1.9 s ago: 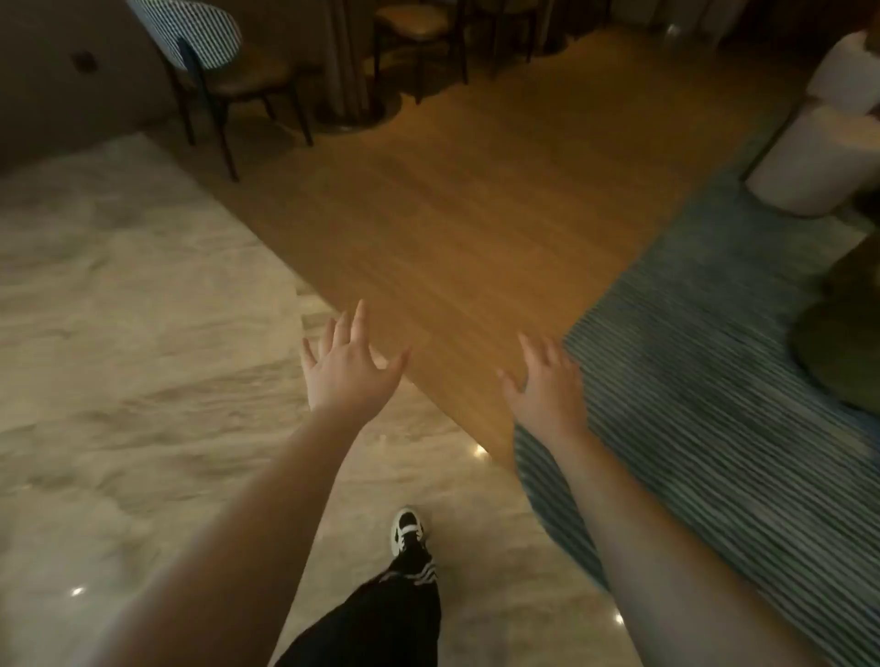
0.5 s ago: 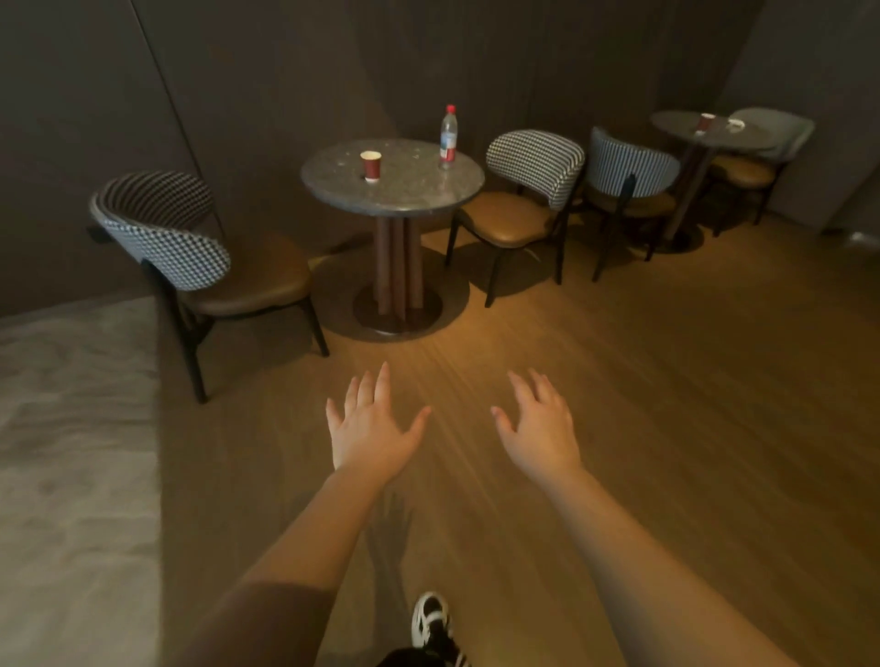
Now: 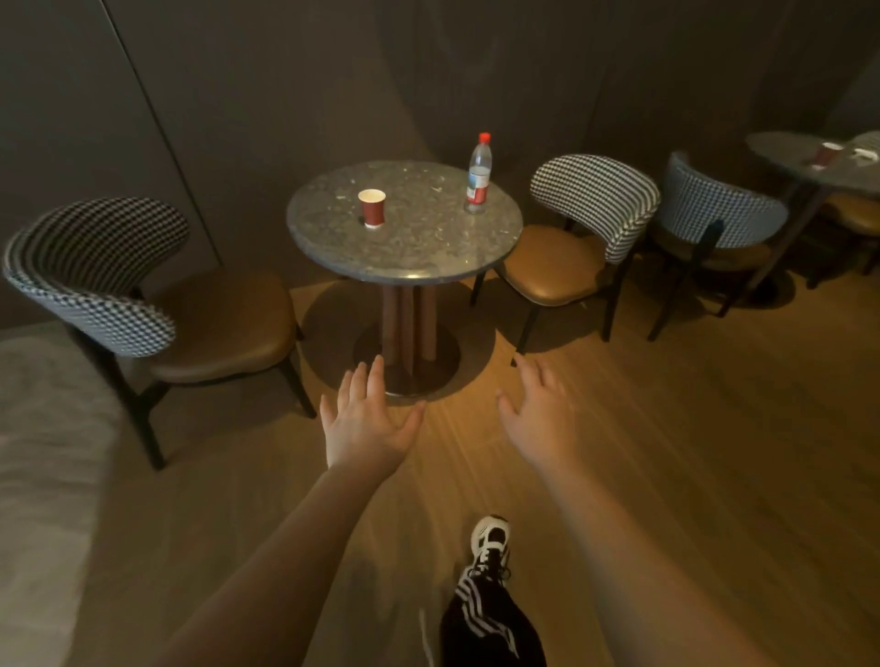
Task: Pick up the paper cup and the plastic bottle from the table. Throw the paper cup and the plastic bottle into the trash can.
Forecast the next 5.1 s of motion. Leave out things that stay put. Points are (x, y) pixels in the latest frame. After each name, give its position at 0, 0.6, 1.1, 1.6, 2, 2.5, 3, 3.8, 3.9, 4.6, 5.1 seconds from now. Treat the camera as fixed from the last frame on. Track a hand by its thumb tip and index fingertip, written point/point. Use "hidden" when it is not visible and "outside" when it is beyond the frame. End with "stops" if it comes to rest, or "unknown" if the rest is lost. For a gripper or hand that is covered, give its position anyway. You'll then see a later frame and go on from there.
red paper cup: (373, 208) (373, 208) (373, 208) (389, 192) (417, 183) (510, 180) (655, 270) outside outside hidden hidden
plastic bottle with red cap: (478, 173) (478, 173) (478, 173) (478, 173) (479, 170) (569, 182) (713, 297) outside hidden hidden hidden
left hand: (420, 397)/(378, 350) (433, 214)/(398, 197) (400, 199)/(357, 194) (406, 191)/(384, 181) (434, 185)/(415, 169) (521, 185)/(510, 167) (657, 280)/(662, 254) outside outside unknown
right hand: (499, 387)/(519, 353) (487, 220)/(493, 205) (463, 203)/(469, 194) (475, 187)/(498, 183) (466, 175)/(480, 167) (548, 186)/(571, 180) (683, 293)/(715, 295) outside unknown

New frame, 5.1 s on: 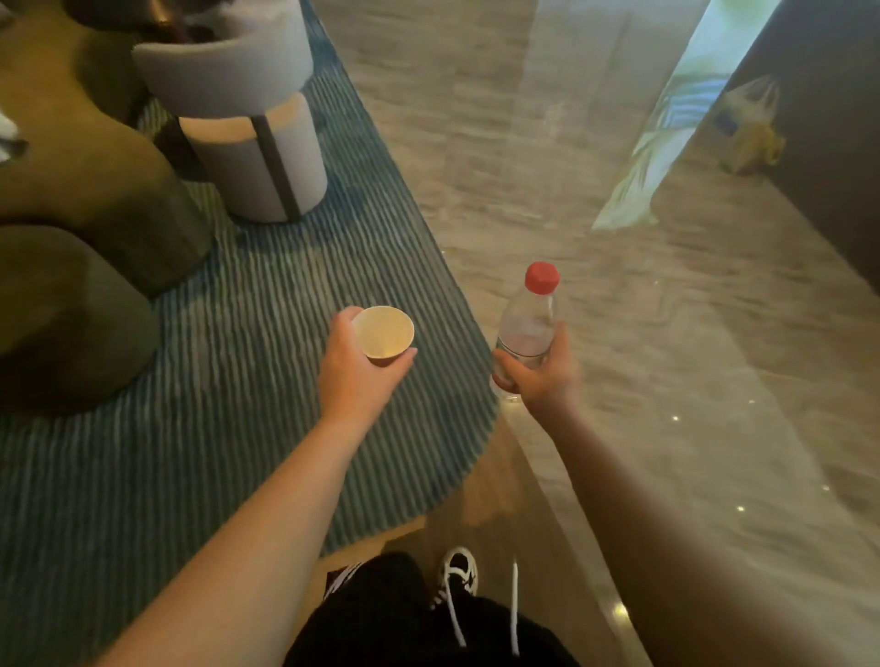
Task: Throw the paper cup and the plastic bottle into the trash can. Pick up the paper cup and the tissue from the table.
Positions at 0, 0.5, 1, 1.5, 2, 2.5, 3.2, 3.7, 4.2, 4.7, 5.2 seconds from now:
red paper cup: (384, 336) (389, 167) (383, 61) outside outside outside (284, 73) (287, 80) (287, 80) hidden hidden
plastic bottle with red cap: (525, 330) (477, 159) (457, 57) outside outside outside (277, 40) (281, 85) (281, 85) hidden hidden
left hand: (414, 348)/(364, 314) (412, 154)/(379, 132) (402, 35)/(376, 20) outside outside outside (281, 28)/(266, 37) (279, 35)/(271, 44) outside outside outside
right hand: (494, 351)/(526, 325) (454, 146)/(474, 127) (438, 26)/(453, 16) outside outside outside outside (273, 27)/(261, 28) outside outside outside

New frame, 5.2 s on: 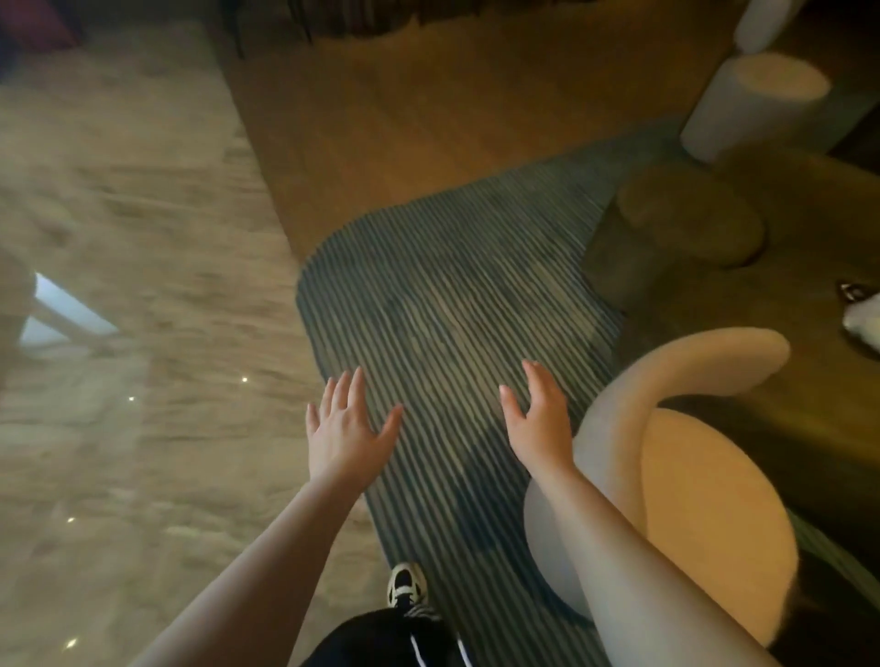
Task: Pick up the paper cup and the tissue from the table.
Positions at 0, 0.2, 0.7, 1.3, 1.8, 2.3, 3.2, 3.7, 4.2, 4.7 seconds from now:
left hand: (397, 403)/(355, 364) (406, 318)/(373, 289) (473, 161)/(448, 146) (546, 40)/(528, 34) outside outside outside outside outside outside
right hand: (505, 386)/(524, 359) (496, 314)/(516, 295) (540, 172)/(554, 166) (599, 59)/(611, 60) (658, 6)/(671, 10) (735, 7)/(747, 12) outside outside outside outside

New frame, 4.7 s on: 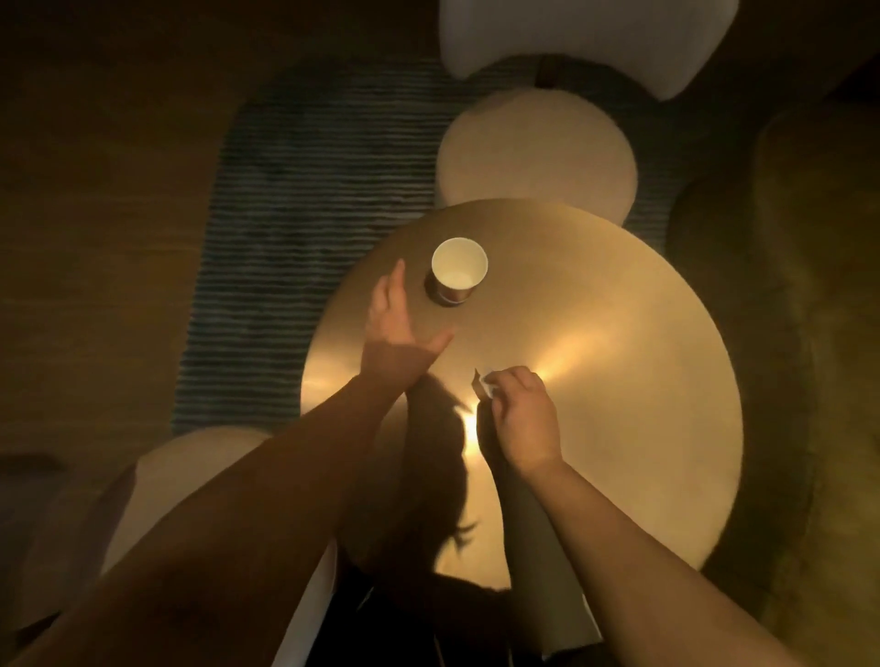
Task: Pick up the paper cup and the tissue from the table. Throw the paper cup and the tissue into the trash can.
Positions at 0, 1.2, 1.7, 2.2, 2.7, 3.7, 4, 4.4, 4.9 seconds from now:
red paper cup: (458, 270) (604, 577) outside outside hidden hidden hidden hidden hidden
crumpled white tissue: (484, 385) outside outside outside hidden hidden hidden hidden hidden
left hand: (457, 329)/(401, 264) (625, 647)/(643, 567) outside outside unknown
right hand: (498, 394)/(486, 378) outside outside outside unknown

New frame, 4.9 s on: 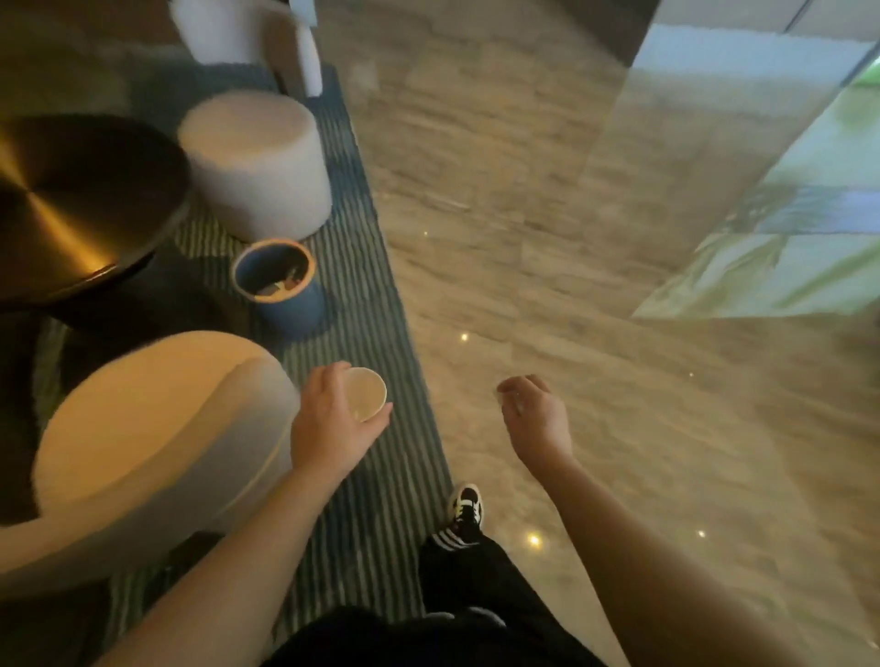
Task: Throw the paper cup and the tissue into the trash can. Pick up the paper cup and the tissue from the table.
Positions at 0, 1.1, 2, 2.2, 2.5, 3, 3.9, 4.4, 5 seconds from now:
red paper cup: (362, 395) (275, 194) (282, 259) (283, 257) (283, 257) hidden hidden hidden hidden
crumpled white tissue: (500, 396) (331, 116) (267, 211) (261, 227) (264, 222) hidden hidden hidden hidden
left hand: (390, 406)/(352, 369) (294, 163)/(256, 157) (283, 234)/(253, 253) (279, 240)/(260, 252) (276, 228)/(257, 247) (304, 216)/(302, 253) outside unknown
right hand: (506, 394)/(499, 390) (335, 115)/(333, 120) (269, 211)/(267, 213) (266, 228)/(257, 229) (276, 219)/(252, 216) (280, 220)/(248, 230) (241, 660)/outside unknown

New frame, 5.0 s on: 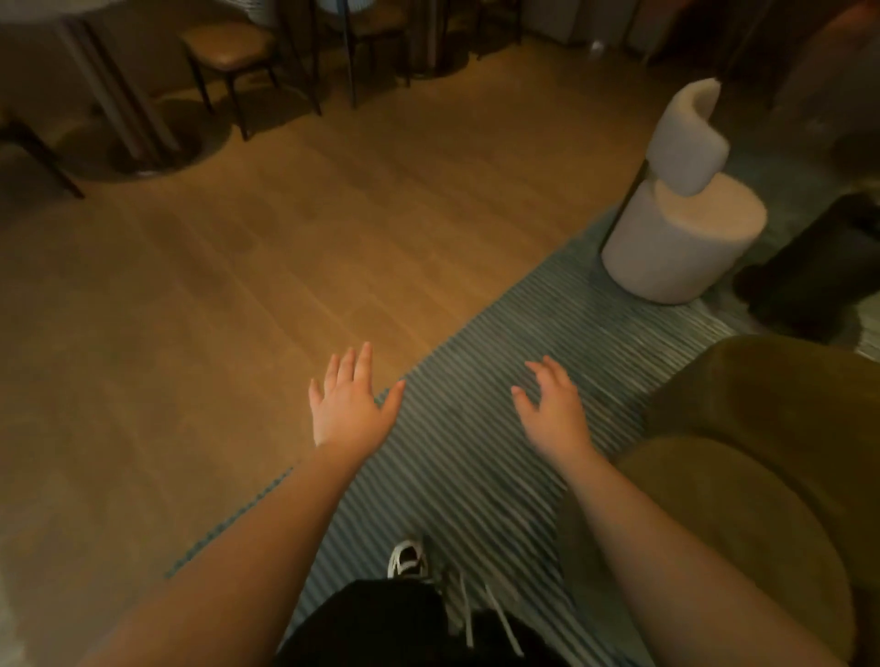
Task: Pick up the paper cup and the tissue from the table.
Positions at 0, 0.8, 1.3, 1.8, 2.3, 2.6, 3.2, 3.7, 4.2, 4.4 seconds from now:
left hand: (399, 380)/(362, 344) (475, 75)/(453, 66) (462, 16)/(446, 10) outside outside outside outside outside outside outside
right hand: (514, 382)/(528, 360) (518, 90)/(523, 84) (496, 28)/(501, 25) outside outside outside outside outside stops

